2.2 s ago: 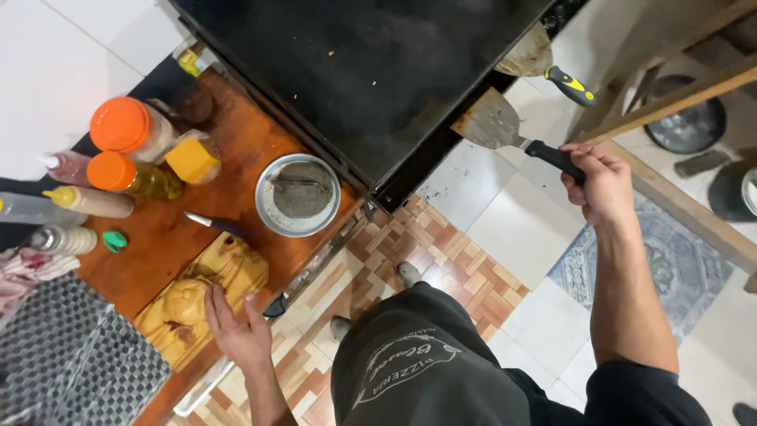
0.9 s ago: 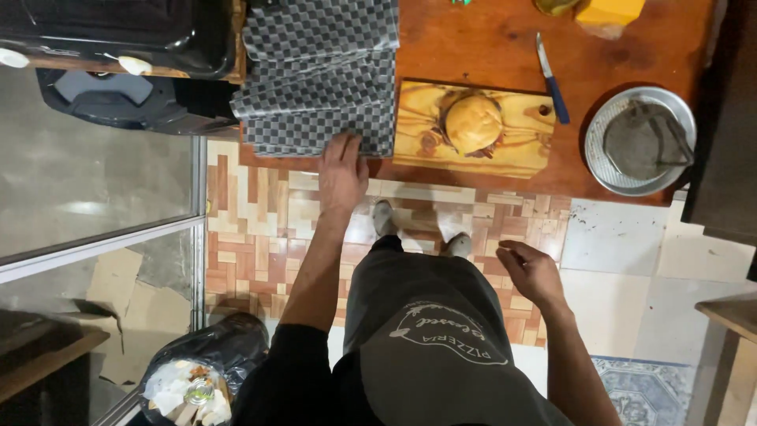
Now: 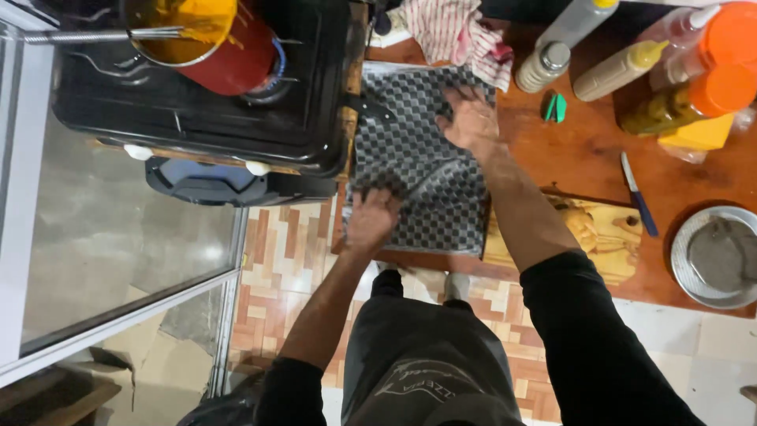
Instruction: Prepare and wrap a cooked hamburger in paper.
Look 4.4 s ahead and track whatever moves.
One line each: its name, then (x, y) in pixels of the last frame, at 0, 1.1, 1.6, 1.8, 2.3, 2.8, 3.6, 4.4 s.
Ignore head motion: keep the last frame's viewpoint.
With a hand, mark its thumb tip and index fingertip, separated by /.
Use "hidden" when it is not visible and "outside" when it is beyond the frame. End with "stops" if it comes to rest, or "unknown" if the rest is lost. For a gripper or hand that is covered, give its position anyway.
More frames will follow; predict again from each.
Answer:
hamburger: (577, 228) (577, 228) (577, 228) (577, 228) (577, 228) (568, 238) (584, 244) (442, 199)
checkered wrapping paper sheet: (419, 163) (417, 167) (419, 166) (425, 174) (428, 174) (438, 164) stops
left hand: (396, 215)/(393, 205) (418, 254)/(404, 226) (389, 234)/(376, 205) (400, 236)/(390, 209) (442, 238)/(434, 217) (565, 233)/(530, 204) (618, 249)/(572, 212) (441, 200)/(424, 185)
right hand: (439, 120)/(443, 95) (424, 109)/(433, 106) (404, 250)/(413, 253) (410, 260)/(416, 259) (505, 281)/(508, 280) (575, 249)/(597, 239) (583, 262)/(596, 239) (458, 201)/(464, 181)

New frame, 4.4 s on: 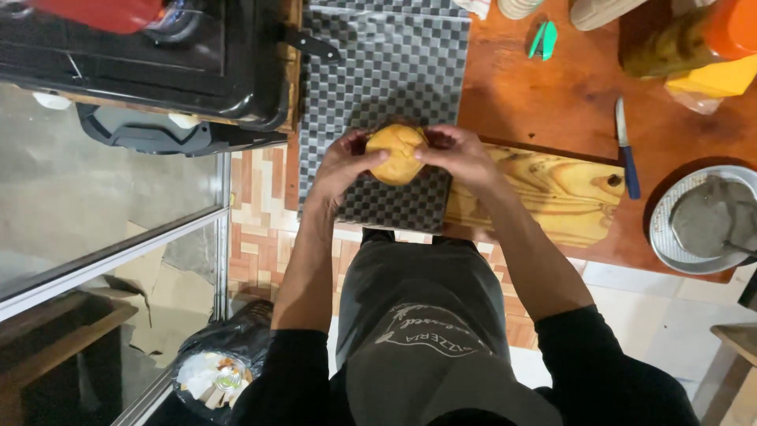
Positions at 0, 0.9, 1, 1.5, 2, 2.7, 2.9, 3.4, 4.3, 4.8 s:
hamburger: (396, 154) (398, 142) (400, 148) (399, 142) (399, 142) (394, 144) (392, 144) (389, 143) (378, 147) (380, 145)
left hand: (390, 158)/(378, 137) (388, 144)/(365, 122) (383, 135)/(367, 120) (352, 130)/(350, 125) (266, 255)/(267, 250) (366, 163)/(371, 164) (370, 161)/(374, 159) (373, 150)/(372, 146) (392, 172)/(366, 148) (395, 173)/(369, 145)
right hand: (416, 157)/(428, 131) (439, 151)/(450, 143) (443, 154)/(449, 146) (441, 166)/(444, 151) (436, 179)/(440, 173) (388, 162)/(407, 125) (384, 164)/(400, 127) (387, 163)/(398, 138) (396, 169)/(398, 136) (405, 153)/(406, 130)

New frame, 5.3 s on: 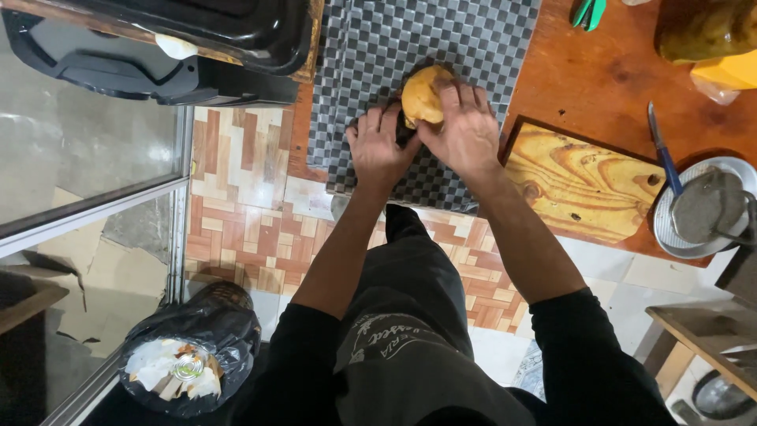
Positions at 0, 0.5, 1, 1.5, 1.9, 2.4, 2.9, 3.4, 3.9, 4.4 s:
hamburger: (427, 96) (425, 100) (442, 121) stops
checkered wrapping paper sheet: (432, 62) (432, 62) (427, 86) (424, 95) (423, 87) (422, 84) (419, 97) (418, 86) stops
left hand: (423, 126)/(397, 101) (417, 138)/(395, 108) (370, 198)/(368, 184) (378, 193)/(367, 185) (379, 174)/(373, 170) (397, 171)/(389, 172) (385, 182)/(384, 185) (361, 146)/(357, 138) (348, 126)/(349, 138) (348, 123)/(339, 140)
right hand: (423, 117)/(440, 80) (414, 125)/(431, 91) (427, 201)/(440, 179) (436, 203)/(442, 193) (450, 185)/(457, 178) (402, 197)/(402, 181) (459, 196)/(493, 177) (498, 147)/(500, 146) (496, 138)/(494, 158) (410, 167)/(411, 145)

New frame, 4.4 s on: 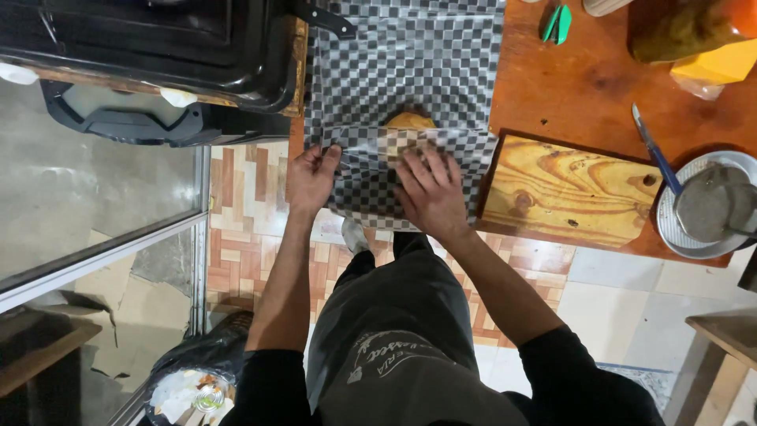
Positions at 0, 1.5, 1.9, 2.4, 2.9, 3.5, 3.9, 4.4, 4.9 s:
checkered wrapping paper sheet: (405, 109) (418, 124) (406, 143) stops
left hand: (338, 147)/(332, 164) (411, 103)/(401, 104) (401, 171)/(395, 170) (409, 168)/(400, 171) (370, 171)/(375, 160) (365, 148)/(356, 141) (367, 146)/(360, 145) stops
right hand: (397, 183)/(395, 162) (403, 172)/(396, 148) (407, 178)/(413, 180) (414, 219)/(408, 208) (460, 168)/(448, 154) (458, 147)/(455, 147) (462, 145)/(462, 147) (452, 165)/(446, 159) (455, 150)/(455, 147)

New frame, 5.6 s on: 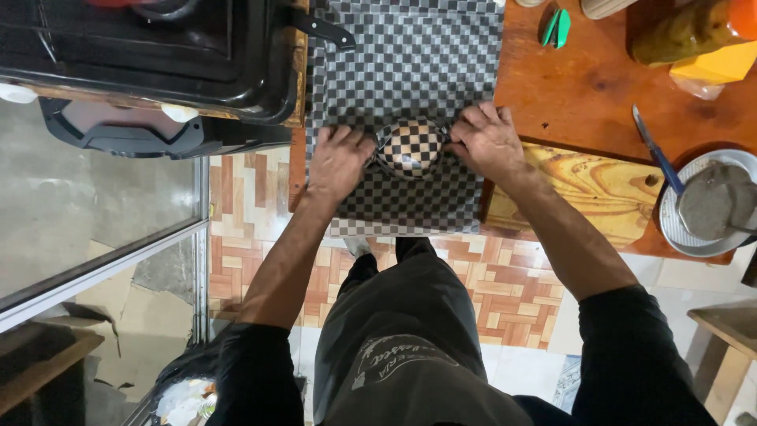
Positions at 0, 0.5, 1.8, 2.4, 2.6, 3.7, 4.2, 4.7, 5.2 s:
hamburger: (410, 146) (413, 148) (404, 143) (396, 154) (401, 167) (593, 96) (600, 96) stops
checkered wrapping paper sheet: (410, 146) (413, 148) (404, 143) (396, 154) (401, 167) (594, 96) stops
left hand: (371, 151)/(365, 150) (373, 171)/(375, 166) (370, 170)/(374, 156) (367, 163)/(372, 180) (382, 160)/(367, 170) (528, 129)/(531, 133) (526, 125)/(527, 125) (548, 139)/(544, 137) (489, 247)/(492, 234)
right hand: (450, 146)/(460, 139) (451, 152)/(455, 137) (440, 156)/(433, 142) (410, 165)/(419, 157) (413, 180)/(419, 171) (615, 100)/(626, 93) (619, 174)/(640, 160) (557, 239)/(585, 218) (494, 289)/(488, 286)

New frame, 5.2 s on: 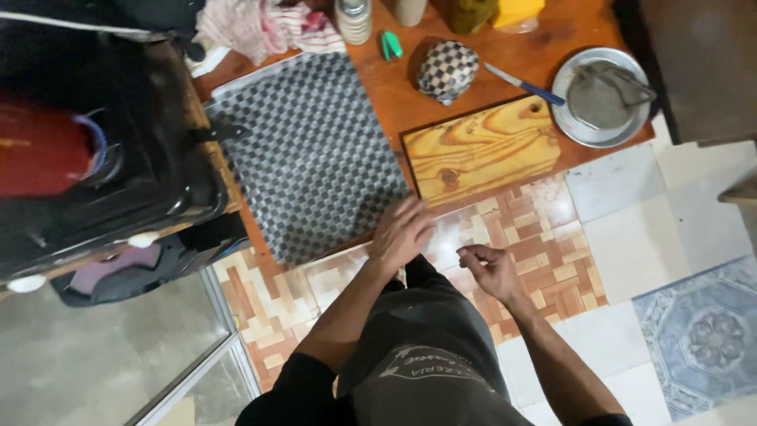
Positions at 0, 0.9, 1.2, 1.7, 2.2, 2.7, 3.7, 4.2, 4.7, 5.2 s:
ribbed salt shaker with metal lid: (354, 19) (354, 19) (356, 4) (291, 108) (312, 131) hidden hidden hidden hidden hidden
left hand: (432, 220)/(430, 208) (396, 151)/(398, 144) (386, 31)/outside (315, 109)/(278, 84) (410, 139)/(406, 136) (689, 306)/(682, 304) outside outside outside outside
right hand: (459, 253)/(455, 253) (452, 254)/(462, 264) (487, 217)/(495, 227) (515, 190)/(518, 199) (522, 248)/(501, 255) outside/(738, 370) outside outside outside outside

